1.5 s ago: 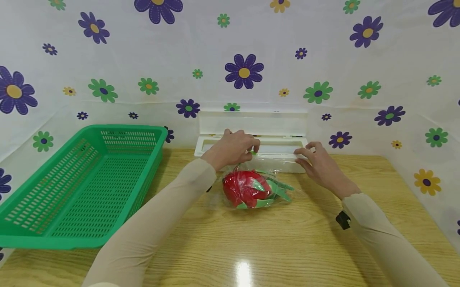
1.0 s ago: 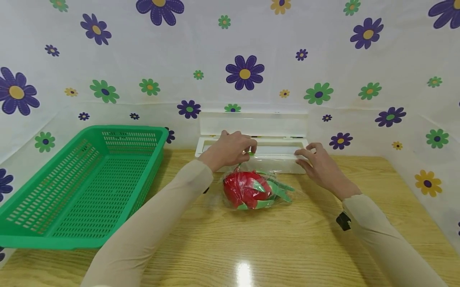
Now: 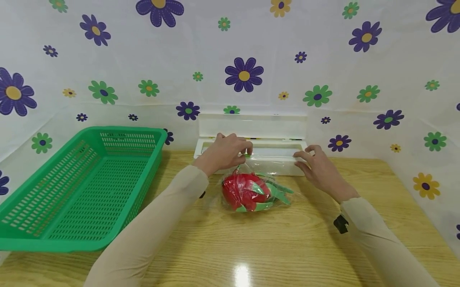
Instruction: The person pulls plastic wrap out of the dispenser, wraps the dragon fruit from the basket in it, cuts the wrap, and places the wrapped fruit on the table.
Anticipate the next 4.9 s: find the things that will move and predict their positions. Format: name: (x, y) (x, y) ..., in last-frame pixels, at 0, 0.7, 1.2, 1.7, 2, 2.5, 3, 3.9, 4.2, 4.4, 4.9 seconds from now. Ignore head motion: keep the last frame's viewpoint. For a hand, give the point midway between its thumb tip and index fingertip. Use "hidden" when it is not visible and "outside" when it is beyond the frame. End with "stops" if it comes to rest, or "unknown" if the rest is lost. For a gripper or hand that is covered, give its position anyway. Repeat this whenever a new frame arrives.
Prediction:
small green slide cutter: (247, 155) (244, 155) (243, 155) (241, 155) (240, 155) (239, 155) (238, 155) (235, 156) stops
left hand: (239, 157) (236, 157) (235, 156) (234, 156) (233, 156) (232, 156) (231, 156) (227, 156) stops

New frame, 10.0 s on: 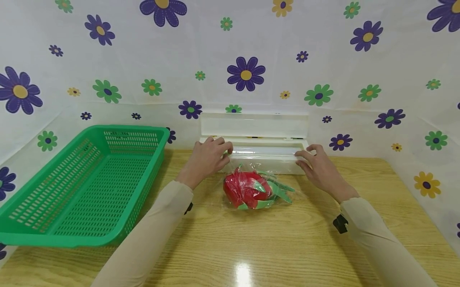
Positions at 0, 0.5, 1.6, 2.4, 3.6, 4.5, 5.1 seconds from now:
small green slide cutter: (227, 154) (227, 154) (225, 154) (224, 154) (223, 154) (220, 154) (216, 154)
left hand: (223, 154) (222, 154) (221, 154) (220, 154) (219, 154) (217, 154) (213, 154)

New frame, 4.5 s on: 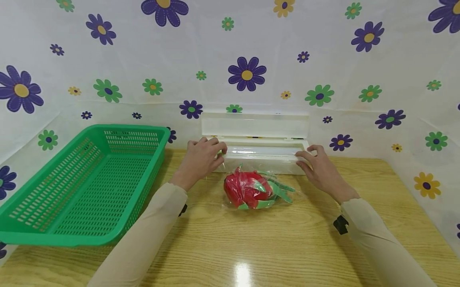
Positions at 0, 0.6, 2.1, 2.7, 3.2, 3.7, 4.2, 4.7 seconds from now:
small green slide cutter: (221, 154) (216, 154) (213, 153) (211, 153) stops
left hand: (217, 154) (213, 154) (209, 153) (208, 153) stops

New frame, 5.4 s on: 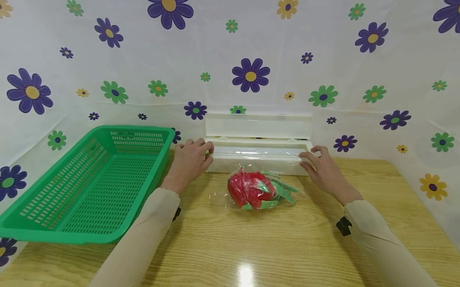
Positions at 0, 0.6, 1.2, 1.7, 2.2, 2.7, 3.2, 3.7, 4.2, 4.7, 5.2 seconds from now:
sheet of clear plastic wrap: (256, 181) (256, 181) (256, 181) (256, 181) (257, 181) (252, 183) (248, 185) (248, 185) (249, 188) stops
left hand: (205, 153) (204, 153) (208, 154) (211, 156) (212, 158) (215, 156) (219, 154) (220, 149) (231, 180) (235, 190) (236, 196)
right hand: (289, 160) (289, 160) (290, 160) (295, 155) (301, 150) (242, 186) (237, 188) (235, 187) stops

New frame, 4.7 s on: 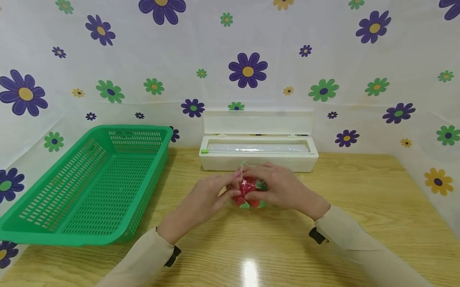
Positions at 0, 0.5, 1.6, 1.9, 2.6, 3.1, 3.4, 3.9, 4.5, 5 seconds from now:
red and green dragon fruit: (251, 190) (251, 190) (255, 188) (257, 188) (258, 188) (255, 184) (255, 184) (254, 184) (250, 202) (252, 197)
sheet of clear plastic wrap: (250, 187) (251, 186) (260, 184) (263, 185) (267, 184) (256, 183) (256, 183) (254, 183) (249, 202) (252, 197)
left hand: (233, 189) (234, 195) (242, 182) (248, 188) (256, 191) (252, 181) (251, 180) (252, 173) (245, 176) (237, 175)
right hand: (236, 184) (234, 183) (260, 163) (277, 161) (279, 163) (262, 180) (261, 189) (263, 185) (266, 192) (268, 188)

